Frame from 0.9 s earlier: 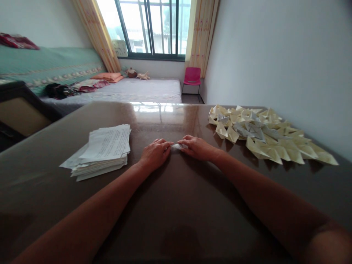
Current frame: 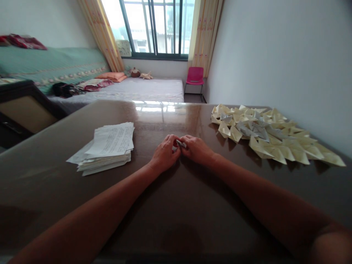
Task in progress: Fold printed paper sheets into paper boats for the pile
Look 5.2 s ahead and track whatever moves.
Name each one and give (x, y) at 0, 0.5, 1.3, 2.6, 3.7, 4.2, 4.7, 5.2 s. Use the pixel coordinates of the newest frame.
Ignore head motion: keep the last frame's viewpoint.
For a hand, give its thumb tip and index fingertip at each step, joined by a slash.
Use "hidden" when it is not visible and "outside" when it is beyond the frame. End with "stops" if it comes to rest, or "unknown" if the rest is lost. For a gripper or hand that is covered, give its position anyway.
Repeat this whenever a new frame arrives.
white printed paper boat: (180, 144) (179, 143) (178, 149) (180, 148) (178, 141) stops
left hand: (179, 148)/(181, 143) (175, 147)/(177, 138) (175, 153)/(177, 152) (176, 152)/(176, 151) (171, 141)/(171, 141) (167, 144)/(168, 141) (172, 144)/(169, 145) (173, 142)/(168, 144)
right hand: (181, 148)/(179, 143) (183, 147)/(179, 139) (188, 152)/(181, 151) (181, 149)/(180, 140) (185, 138)/(185, 139) (188, 136)/(191, 138) (187, 136)/(189, 139) (186, 138)/(186, 134)

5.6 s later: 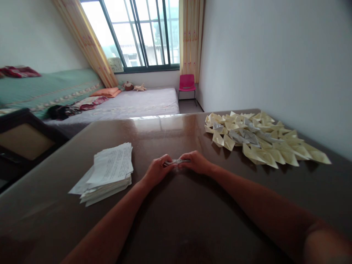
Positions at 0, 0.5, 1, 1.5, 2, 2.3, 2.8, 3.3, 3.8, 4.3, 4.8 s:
white printed paper boat: (177, 162) (178, 161) (178, 162) (177, 161) (179, 162) (179, 165) (182, 165) (181, 162) (187, 148) (287, 136) (258, 133)
left hand: (176, 165)/(171, 166) (174, 164)/(169, 165) (177, 165)/(175, 161) (177, 161)/(175, 163) (170, 170)/(171, 167) (172, 168)/(176, 171) (175, 170)/(178, 171) (174, 165)/(175, 167) (171, 161)/(171, 153) (172, 162)/(172, 158) (170, 162)/(169, 160)
right hand: (179, 166)/(179, 165) (182, 164)/(181, 163) (182, 162)/(182, 164) (181, 160)/(182, 162) (187, 165)/(186, 157) (188, 168)/(188, 167) (184, 165)/(182, 166) (183, 165)/(182, 166) (195, 153)/(194, 154) (312, 137)/(308, 140) (284, 131)/(284, 133)

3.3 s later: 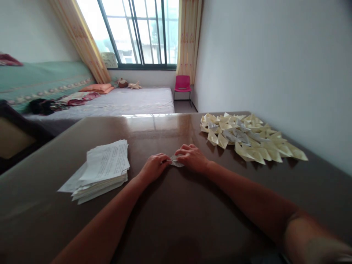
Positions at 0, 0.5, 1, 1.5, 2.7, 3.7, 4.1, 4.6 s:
white printed paper boat: (175, 161) (182, 147) (271, 137) (247, 134) (254, 138) (254, 138) (254, 138) hidden
printed paper sheet: (107, 161) (107, 161) (107, 161) (107, 161) (107, 161) (107, 161) (87, 157) (89, 157)
left hand: (170, 162)/(171, 164) (167, 158)/(167, 151) (168, 159)/(167, 156) (166, 160)/(164, 158) (162, 165)/(166, 162) (110, 174)/(109, 175) (108, 173)/(110, 178) (110, 173)/(114, 176)
right hand: (178, 163)/(178, 163) (190, 150)/(190, 151) (291, 136)/(288, 139) (269, 131)/(269, 134) (190, 168)/(190, 170) (132, 163)/(133, 166) (119, 171)/(119, 174) (118, 175)/(122, 174)

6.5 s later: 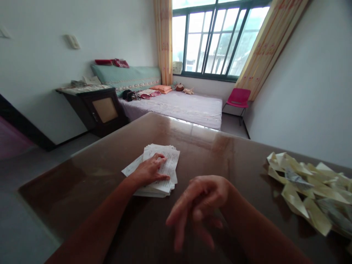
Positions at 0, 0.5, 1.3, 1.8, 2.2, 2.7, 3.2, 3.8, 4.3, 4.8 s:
printed paper sheet: (166, 164) (166, 165) (164, 167) (179, 169) (215, 184) (222, 178) (221, 171) stops
left hand: (169, 179)/(168, 160) (169, 178)/(168, 158) (159, 152)/(159, 151) (161, 154)/(160, 160) (168, 159)/(169, 156) (208, 181)/(219, 177) (212, 175)/(211, 176) (210, 170)/(212, 167) (214, 178)/(221, 175) (220, 187)/(223, 178)
right hand: (203, 220)/(170, 231) (173, 159)/(172, 154) (174, 157)/(178, 149) (187, 161)/(190, 165) (226, 174)/(226, 176) (232, 170)/(230, 169) (240, 185)/(233, 184) (232, 174)/(231, 172) (231, 172)/(229, 173) (229, 185)/(225, 181)

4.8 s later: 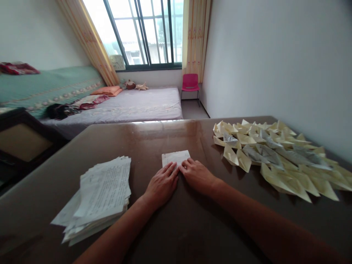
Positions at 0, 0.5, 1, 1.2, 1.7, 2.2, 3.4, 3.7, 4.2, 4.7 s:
printed paper sheet: (176, 160) (177, 161) (176, 159) (174, 165) (178, 168) (177, 164) stops
left hand: (178, 178)/(180, 168) (171, 177)/(171, 170) (165, 173)/(171, 170) (170, 176)/(175, 172) (168, 179)/(176, 176) (166, 179)/(172, 176) (179, 187)/(179, 169) (178, 187)/(180, 171) (178, 187)/(178, 170) (172, 180)/(175, 173)
right hand: (184, 173)/(181, 170) (189, 176)/(186, 168) (189, 166)/(190, 167) (183, 173)/(183, 174) (188, 173)/(187, 175) (183, 160)/(188, 162) (182, 158)/(186, 160) (183, 153)/(183, 150) (181, 191)/(179, 167) (184, 172)/(187, 164)

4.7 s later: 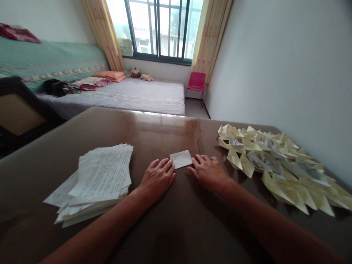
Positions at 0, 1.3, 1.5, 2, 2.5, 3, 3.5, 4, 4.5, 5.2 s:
left hand: (174, 174)/(177, 167) (171, 161)/(174, 157) (169, 163)/(174, 155) (175, 168)/(175, 168) (172, 172)/(177, 169) (171, 172)/(176, 169) (172, 173)/(179, 167) (173, 174)/(179, 168) (171, 171)/(179, 165) (167, 167)/(174, 162)
right hand: (187, 168)/(190, 160) (188, 148)/(187, 139) (186, 152)/(187, 142) (184, 169)/(183, 155) (186, 165)/(189, 168) (186, 161)/(192, 164) (185, 161)/(191, 164) (183, 170)/(184, 171) (190, 165)/(189, 166) (188, 157)/(187, 159)

